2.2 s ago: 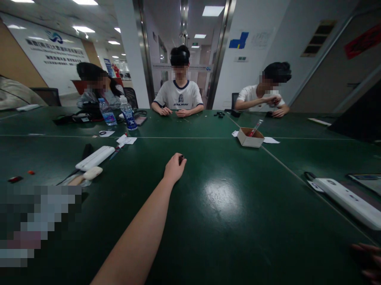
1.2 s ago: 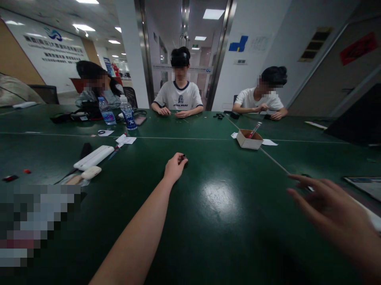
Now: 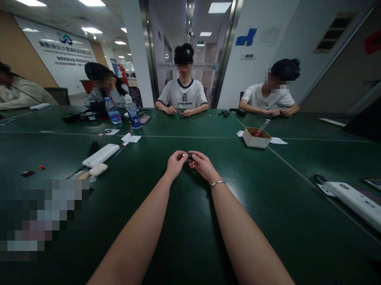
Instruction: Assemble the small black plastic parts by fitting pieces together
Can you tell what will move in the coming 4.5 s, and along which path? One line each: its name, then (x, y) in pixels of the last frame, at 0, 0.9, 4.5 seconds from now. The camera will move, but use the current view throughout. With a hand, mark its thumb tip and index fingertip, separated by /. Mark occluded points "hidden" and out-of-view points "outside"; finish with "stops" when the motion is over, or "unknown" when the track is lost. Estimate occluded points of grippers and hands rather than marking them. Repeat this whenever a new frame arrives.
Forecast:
left hand: (188, 155)/(187, 154) (189, 154)/(188, 160) (89, 198)/(75, 183)

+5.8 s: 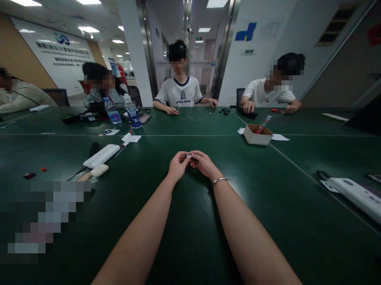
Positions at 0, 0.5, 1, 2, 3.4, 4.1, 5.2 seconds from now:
left hand: (190, 158)/(189, 155) (190, 155)/(188, 157) (187, 153)/(186, 163) (186, 154)/(186, 153) (187, 155)/(186, 161) (186, 155)/(187, 155) (183, 153)/(186, 153)

